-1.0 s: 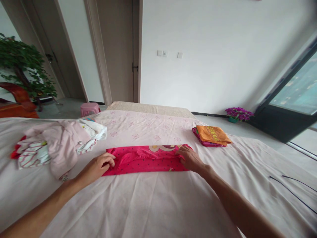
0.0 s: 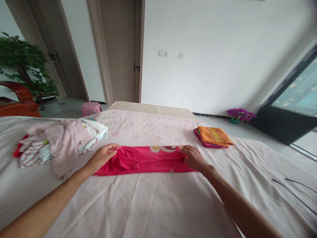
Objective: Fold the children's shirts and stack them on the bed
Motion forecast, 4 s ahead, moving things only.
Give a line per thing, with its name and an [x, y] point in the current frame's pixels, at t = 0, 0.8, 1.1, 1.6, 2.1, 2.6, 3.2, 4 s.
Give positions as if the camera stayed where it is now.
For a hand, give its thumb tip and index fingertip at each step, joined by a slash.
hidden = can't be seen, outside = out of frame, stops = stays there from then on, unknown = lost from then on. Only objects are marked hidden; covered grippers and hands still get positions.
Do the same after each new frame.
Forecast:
right hand: [187, 157]/[181, 155] [188, 150]/[184, 149] [188, 140]/[185, 139] [194, 154]/[187, 150] [196, 157]/[190, 154] [193, 157]/[190, 158] [168, 150]/[164, 144] [181, 152]/[181, 145]

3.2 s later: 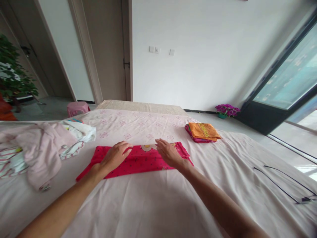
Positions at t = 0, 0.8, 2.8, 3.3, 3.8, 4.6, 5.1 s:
red polka-dot cartoon shirt: [140, 160] [139, 159] [135, 161] [123, 161] [123, 161] [126, 160] [145, 157]
left hand: [130, 150]/[132, 148] [113, 162]/[111, 149] [91, 154]/[95, 150] [90, 155]/[95, 151] [91, 155]/[96, 151] [91, 154]/[95, 151] [95, 155]/[99, 152]
right hand: [159, 148]/[155, 143] [172, 149]/[173, 142] [175, 147]/[175, 149] [138, 150]/[141, 146] [130, 159]/[131, 148] [151, 154]/[154, 151] [169, 145]/[167, 141]

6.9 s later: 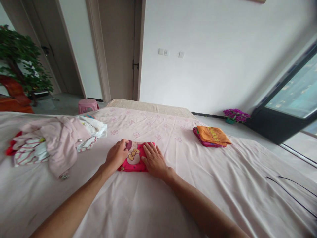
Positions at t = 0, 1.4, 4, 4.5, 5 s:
red polka-dot cartoon shirt: [137, 157] [139, 157] [212, 133] [210, 134] [223, 134]
left hand: [126, 149]/[129, 144] [118, 149]/[117, 141] unknown
right hand: [143, 158]/[143, 145] [148, 151]/[151, 154] [220, 124]/[223, 120] [211, 131]/[211, 129] [208, 129]/[207, 125]

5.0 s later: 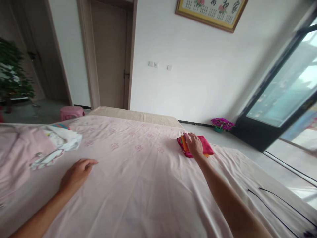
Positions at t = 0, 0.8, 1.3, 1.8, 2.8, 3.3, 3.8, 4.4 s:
light pink T-shirt: [17, 153] [17, 153] [20, 147] [25, 145] [96, 166] [84, 163] [98, 150] [117, 149]
left hand: [91, 165]/[97, 163] [70, 161]/[73, 152] [17, 170]/outside [83, 155]/[88, 150] [56, 150]/[57, 151] [44, 137]/[51, 132] [38, 135]/[40, 126] unknown
right hand: [189, 138]/[188, 134] [147, 167]/[148, 159] [147, 168]/[149, 159] [148, 167]/[149, 159] [149, 167]/[149, 159] [111, 184]/[116, 171] [149, 132]/[148, 137] [165, 130]/[164, 133]

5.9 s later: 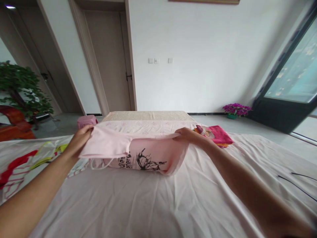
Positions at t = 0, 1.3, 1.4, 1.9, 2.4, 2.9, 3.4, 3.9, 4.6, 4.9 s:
light pink T-shirt: [139, 151] [146, 149] [146, 149] [147, 155] [145, 155] [146, 156] [146, 155] [147, 156] [147, 153] [148, 153]
left hand: [98, 127]/[97, 127] [113, 167]/[113, 159] [108, 170]/[110, 163] [111, 163]/[114, 160] [121, 158]/[121, 150] [106, 168]/[110, 161] [106, 195]/[107, 191] [106, 190]/[105, 187] [117, 148]/[115, 143] [112, 173]/[111, 169]
right hand: [175, 139]/[177, 140] [188, 161]/[181, 162] [190, 162]/[182, 163] [185, 157]/[176, 155] [155, 157]/[155, 148] [171, 152]/[172, 145] stops

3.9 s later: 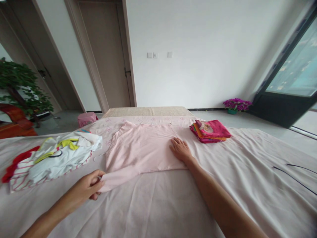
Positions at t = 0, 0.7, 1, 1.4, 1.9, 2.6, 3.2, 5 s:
light pink T-shirt: [147, 149] [147, 147] [147, 147] [146, 147] [148, 145] [147, 147] [140, 164] [137, 160]
left hand: [107, 181]/[107, 178] [117, 142]/[115, 137] [113, 166]/[112, 162] [109, 165]/[111, 161] [107, 164]/[108, 166] [111, 162]/[112, 162] [97, 191]/[95, 196] [87, 190]/[100, 174]

